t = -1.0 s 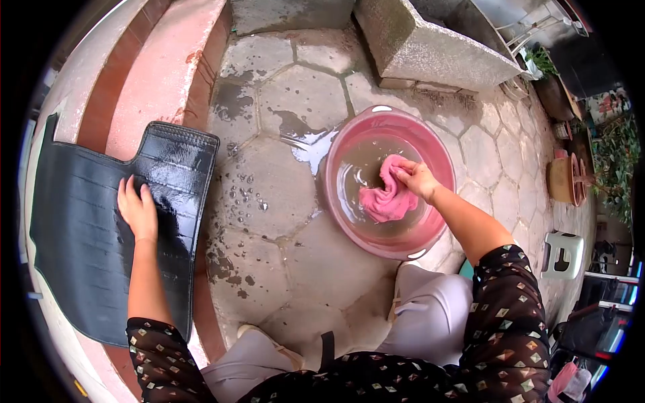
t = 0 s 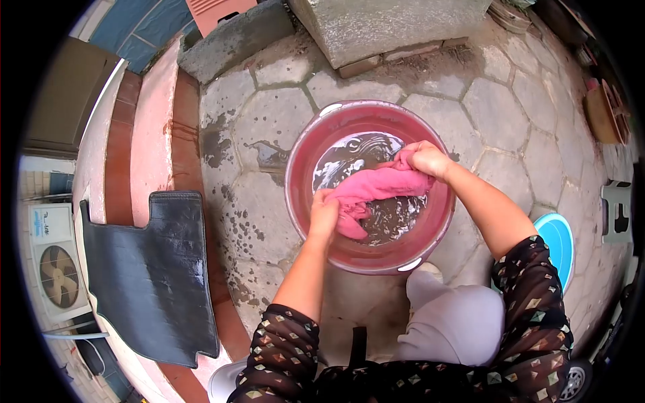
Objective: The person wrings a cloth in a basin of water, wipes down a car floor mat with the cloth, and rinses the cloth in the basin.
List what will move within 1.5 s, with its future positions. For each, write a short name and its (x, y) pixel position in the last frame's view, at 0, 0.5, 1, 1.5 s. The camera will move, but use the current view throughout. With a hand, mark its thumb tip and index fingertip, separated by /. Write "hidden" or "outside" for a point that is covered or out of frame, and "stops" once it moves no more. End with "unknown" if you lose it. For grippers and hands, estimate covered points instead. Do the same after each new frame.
pink cloth: (375, 186) (369, 192) (360, 195) (353, 205)
left hand: (337, 202)/(334, 190) (339, 183)/(349, 190) (338, 188)/(347, 183) (329, 183)/(357, 176)
right hand: (407, 158)/(396, 161) (398, 173)/(397, 151) (379, 182)/(370, 183) (337, 247)/(341, 229)

